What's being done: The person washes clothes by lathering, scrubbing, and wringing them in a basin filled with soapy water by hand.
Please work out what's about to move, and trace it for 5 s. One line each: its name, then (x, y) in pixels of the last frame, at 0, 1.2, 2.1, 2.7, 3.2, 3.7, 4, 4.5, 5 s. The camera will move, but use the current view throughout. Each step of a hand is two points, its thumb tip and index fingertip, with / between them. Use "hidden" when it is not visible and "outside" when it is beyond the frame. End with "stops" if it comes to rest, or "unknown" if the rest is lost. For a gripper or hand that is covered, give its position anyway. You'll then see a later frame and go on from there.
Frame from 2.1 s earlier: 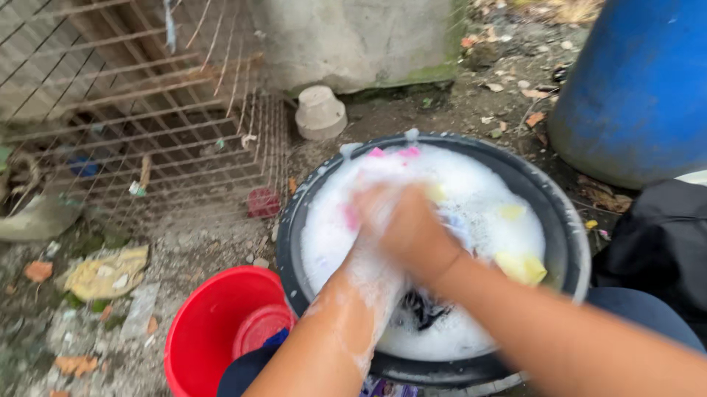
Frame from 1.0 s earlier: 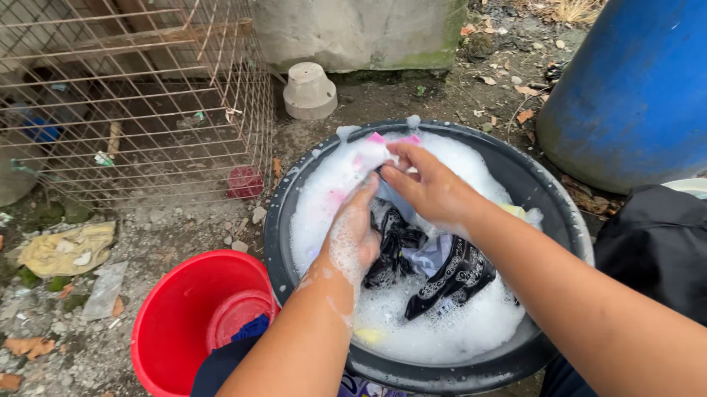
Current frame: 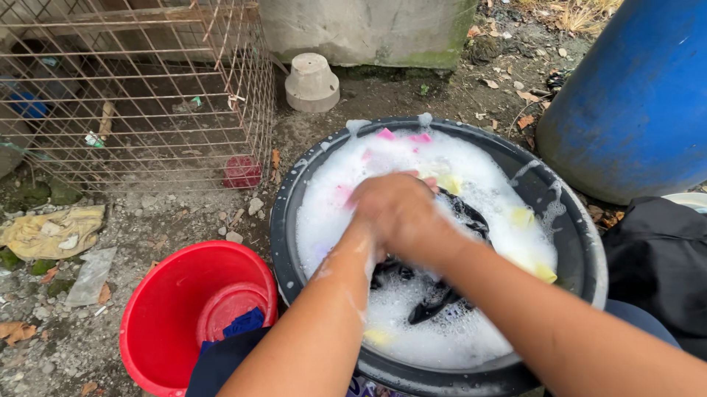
black and pale blue patterned garment: (431, 259) (447, 238) (457, 260) (461, 254) (481, 266) (452, 273) (450, 232) (521, 245) (474, 243)
left hand: (408, 187)/(417, 187) (433, 151)/(428, 165) (449, 201)/(459, 204) (456, 167)/(452, 159) (433, 204)/(450, 214) (402, 185)/(430, 205) (373, 191)/(372, 170) (554, 223)/(506, 177) (521, 257)/(485, 253)
right hand: (362, 204)/(355, 201) (483, 132)/(485, 159) (425, 206)/(422, 216) (446, 202)/(454, 218) (415, 232)/(422, 259) (454, 183)/(457, 192) (521, 183)/(523, 173) (503, 160)/(486, 135) (545, 57)/(540, 39)

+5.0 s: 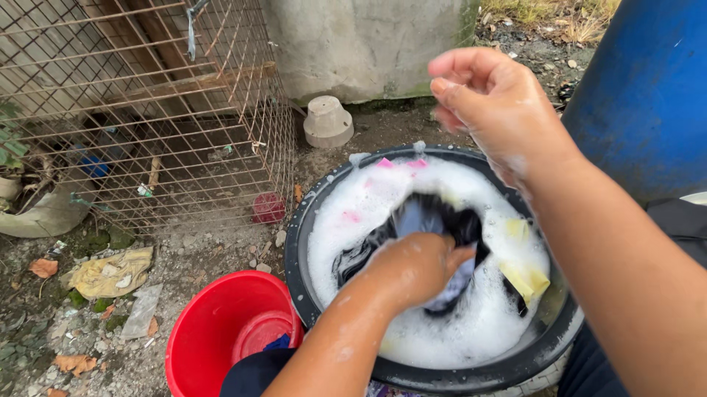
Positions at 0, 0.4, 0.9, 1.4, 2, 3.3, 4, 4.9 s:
black and pale blue patterned garment: (431, 237) (396, 202) (411, 238) (401, 243) (400, 231) (403, 250) (420, 271) (459, 213)
left hand: (467, 244)/(443, 245) (320, 104)/(354, 117) (393, 214)/(426, 216) (335, 163)/(363, 178) (386, 189)/(393, 186) (387, 176)/(399, 177) (402, 204)/(427, 205) (406, 164)/(426, 190)
right hand: (435, 85)/(434, 71) (449, 168)/(435, 171) (390, 209)/(388, 213) (461, 174)/(476, 186) (416, 246)/(404, 197) (420, 192)/(409, 180) (392, 195)/(398, 199) (558, 58)/(505, 77)

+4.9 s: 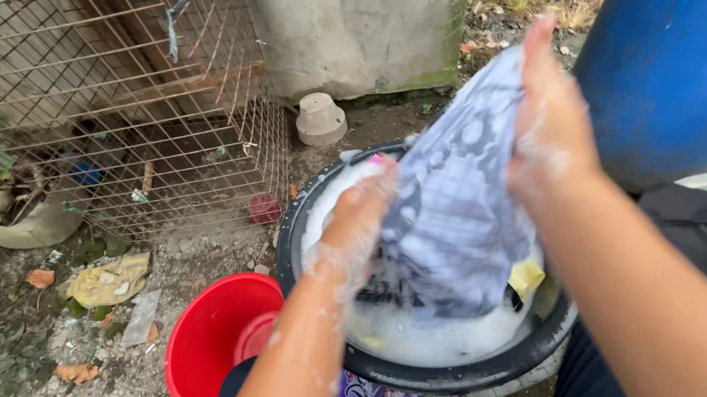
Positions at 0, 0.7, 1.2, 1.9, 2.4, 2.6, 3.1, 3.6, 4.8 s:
black and pale blue patterned garment: (453, 210) (431, 298) (410, 215) (409, 271) (402, 200) (396, 203) (393, 248) (422, 260) (399, 279)
left hand: (397, 162)/(419, 187) (397, 183)/(440, 189) (390, 138)/(395, 137) (404, 188)/(434, 193) (308, 126)/(379, 126) (303, 122)/(369, 117) (382, 185)/(415, 181) (402, 208)/(402, 205) (378, 177)/(406, 182)
right hand: (548, 49)/(495, 70) (372, 211)/(387, 226) (421, 200)/(411, 182) (370, 203)/(378, 207) (462, 65)/(443, 30) (429, 169)/(409, 122) (375, 239)/(370, 224) (444, 174)/(446, 168) (355, 204)/(358, 203)

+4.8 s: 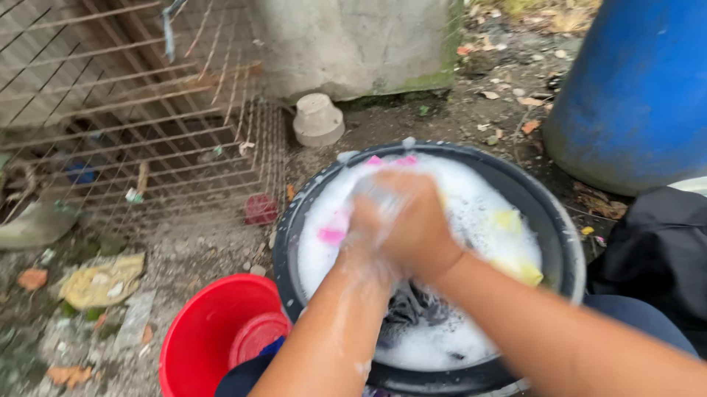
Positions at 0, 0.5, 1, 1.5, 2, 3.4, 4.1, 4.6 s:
black and pale blue patterned garment: (403, 281) (407, 240) (404, 265) (427, 259) (444, 247) (422, 265) (413, 220) (422, 267)
left hand: (386, 178)/(414, 185) (392, 110)/(397, 116) (389, 167)/(419, 171) (418, 184)/(429, 192) (443, 225)/(423, 220) (400, 191)/(428, 200) (318, 137)/(359, 137) (395, 186)/(420, 196)
right hand: (363, 205)/(366, 203) (392, 192)/(394, 169) (368, 198)/(371, 216) (424, 168)/(434, 183) (469, 136)/(456, 106) (429, 167)/(431, 175) (501, 133)/(449, 144) (366, 216)/(377, 236)

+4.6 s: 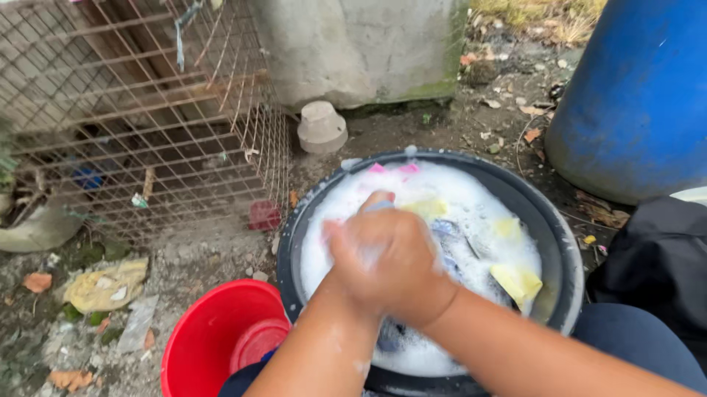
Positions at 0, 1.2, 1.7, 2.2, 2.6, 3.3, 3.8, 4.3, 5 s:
black and pale blue patterned garment: (414, 270) (428, 229) (389, 259) (410, 287) (400, 286) (421, 270) (390, 277) (424, 267) (404, 254)
left hand: (385, 191)/(411, 201) (404, 192)/(395, 190) (380, 167)/(392, 161) (401, 205)/(421, 204) (375, 192)/(393, 194) (393, 172)/(391, 182) (377, 179)/(405, 186) (421, 192)/(446, 209) (380, 176)/(384, 194)
right hand: (356, 222)/(368, 241) (446, 151)/(453, 140) (430, 158)/(368, 197) (367, 207)/(379, 215) (362, 216)/(368, 217) (402, 181)/(385, 176) (371, 225)/(381, 240) (407, 156)/(410, 180) (405, 163)/(392, 115)

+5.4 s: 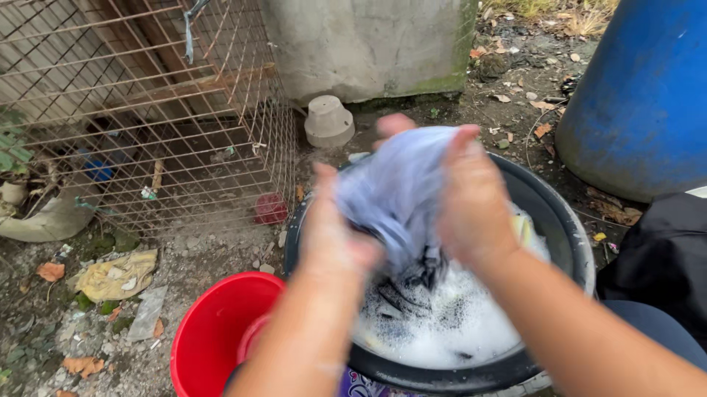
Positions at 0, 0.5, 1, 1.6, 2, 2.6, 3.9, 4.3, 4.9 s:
black and pale blue patterned garment: (400, 210) (403, 273) (426, 225) (402, 266) (404, 275) (396, 230) (397, 252) (396, 290) (429, 279)
left hand: (321, 164)/(375, 160) (376, 168)/(420, 181) (440, 200)/(411, 176) (393, 172)/(426, 190) (359, 167)/(387, 172) (322, 142)/(349, 148) (363, 120)/(371, 154) (382, 189)/(406, 183) (413, 208)/(419, 218)
right hand: (473, 139)/(412, 133) (378, 212)/(389, 227) (428, 108)/(445, 144) (348, 187)/(358, 206) (372, 194)/(376, 198) (443, 184)/(442, 175) (405, 223)/(405, 210) (392, 219)/(384, 196) (419, 165)/(429, 189)

